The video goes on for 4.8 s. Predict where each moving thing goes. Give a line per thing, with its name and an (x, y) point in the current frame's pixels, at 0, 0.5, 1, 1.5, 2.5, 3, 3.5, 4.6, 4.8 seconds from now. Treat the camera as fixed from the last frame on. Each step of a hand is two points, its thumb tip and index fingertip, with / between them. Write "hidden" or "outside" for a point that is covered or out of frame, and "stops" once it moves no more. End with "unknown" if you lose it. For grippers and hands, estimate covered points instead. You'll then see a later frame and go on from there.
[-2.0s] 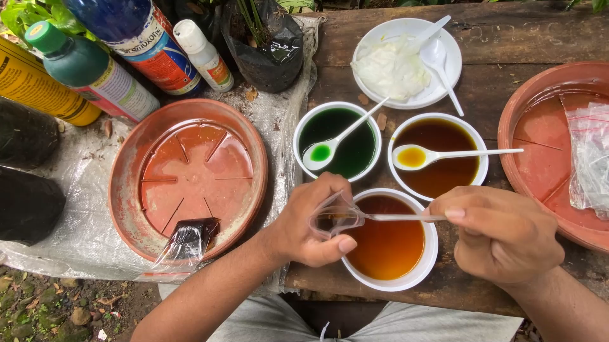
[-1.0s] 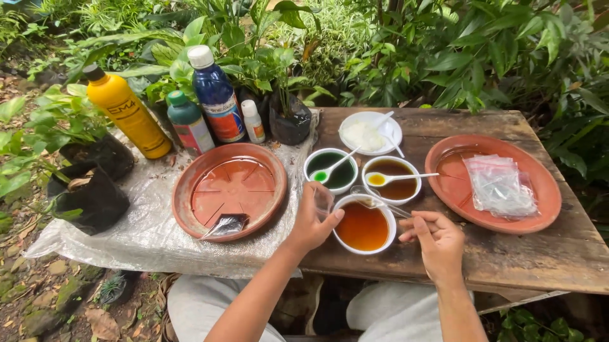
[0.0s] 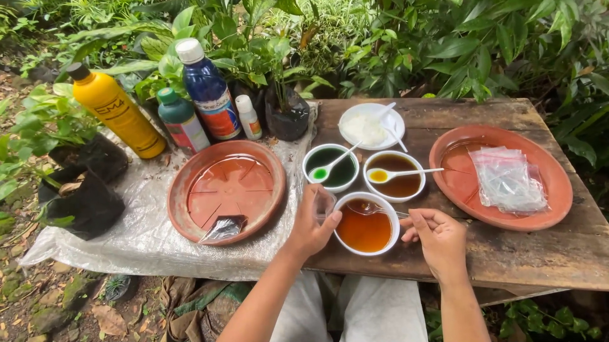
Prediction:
clear plastic spoon: (391, 212) (390, 213) (388, 201) (369, 199) (354, 204) (365, 204) (394, 214) stops
right hand: (414, 210)/(408, 211) (412, 212)/(408, 214) (421, 204)/(417, 204) (398, 202)/(395, 201) (389, 212)/(378, 205) (402, 210)/(396, 200) (421, 211)/(418, 212) (415, 213)/(413, 214) (416, 214)/(413, 213)

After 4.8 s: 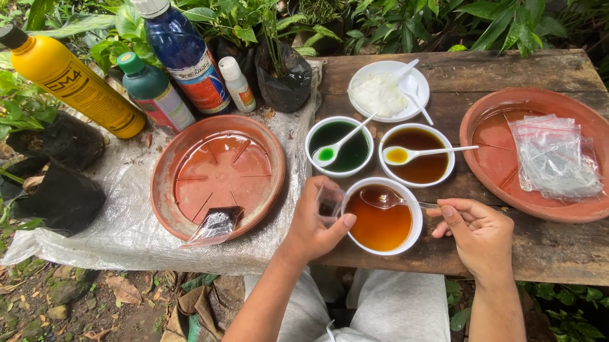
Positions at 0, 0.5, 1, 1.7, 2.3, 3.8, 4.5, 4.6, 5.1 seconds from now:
clear plastic spoon: (414, 203) (415, 204) (415, 195) (370, 197) (385, 194) (412, 205) stops
right hand: (443, 206)/(439, 203) (446, 204)/(442, 198) (464, 191)/(460, 180) (394, 200)/(391, 177) (410, 200)/(411, 185) (440, 209)/(440, 205) stops

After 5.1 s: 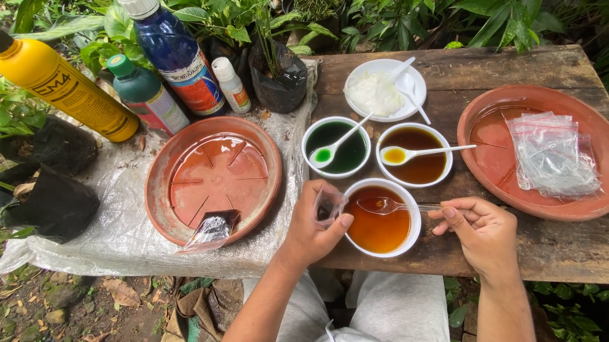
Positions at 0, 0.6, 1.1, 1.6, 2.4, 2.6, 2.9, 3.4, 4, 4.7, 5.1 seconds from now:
clear plastic spoon: (413, 207) (415, 204) (414, 199) (388, 200) (431, 179) (416, 201) (413, 206) stops
right hand: (442, 208)/(440, 205) (447, 205)/(445, 202) (467, 201)/(465, 194) (410, 207)/(412, 189) (468, 181)/(463, 177) (447, 203)/(444, 200) (442, 206)/(441, 204) (438, 208)/(437, 203) (441, 206)/(440, 204) stops

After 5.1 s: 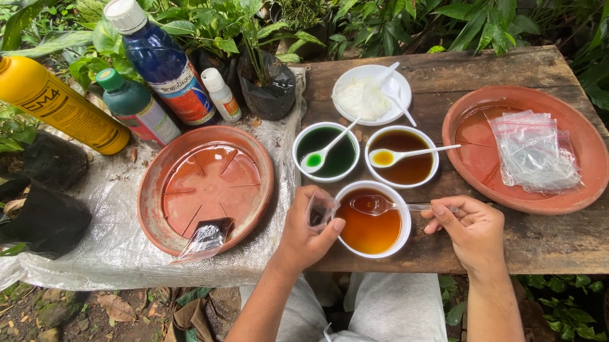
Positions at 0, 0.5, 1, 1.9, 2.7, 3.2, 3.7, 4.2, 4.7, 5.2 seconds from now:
clear plastic spoon: (405, 206) (407, 206) (409, 202) (388, 200) (366, 215) (382, 207) (409, 206) stops
right hand: (433, 206)/(431, 204) (436, 203)/(433, 203) (446, 200)/(443, 201) (425, 194)/(423, 190) (388, 225)/(386, 211) (429, 206)/(426, 196) (441, 203)/(440, 207) (433, 206)/(435, 210) (428, 206)/(428, 210) (429, 204)/(430, 209)

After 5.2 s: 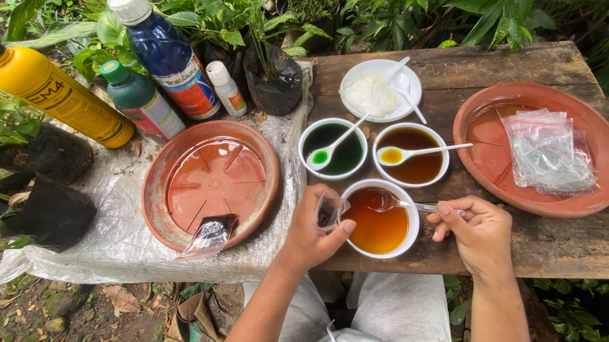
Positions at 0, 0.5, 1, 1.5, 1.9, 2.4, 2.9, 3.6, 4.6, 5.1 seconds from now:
clear plastic spoon: (413, 205) (413, 206) (413, 206) (414, 200) (417, 193) (397, 201) (379, 212) (414, 189) (408, 208) (407, 207)
right hand: (439, 204)/(440, 210) (441, 205)/(440, 210) (444, 205)/(442, 209) (451, 199)/(450, 203) (466, 188)/(464, 195) (438, 195)/(437, 196) (411, 213)/(412, 204) (464, 181)/(460, 180) (437, 205)/(436, 210) (435, 204)/(434, 210)

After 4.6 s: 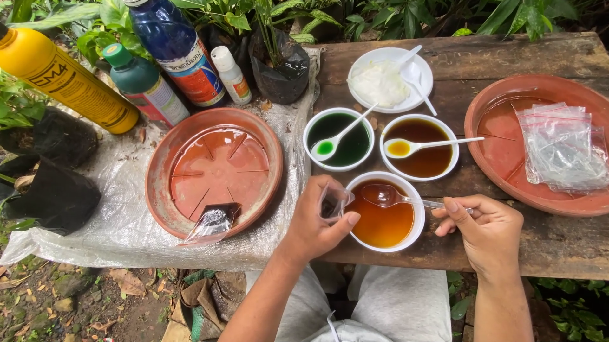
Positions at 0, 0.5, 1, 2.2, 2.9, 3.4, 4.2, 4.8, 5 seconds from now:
clear plastic spoon: (415, 201) (413, 201) (417, 201) (400, 194) (366, 224) (416, 199) (416, 204) stops
right hand: (445, 199)/(443, 204) (442, 198)/(441, 205) (448, 199)/(446, 204) (440, 184)/(438, 192) (370, 239)/(363, 227) (453, 200)/(447, 199) (444, 209)/(442, 213) stops

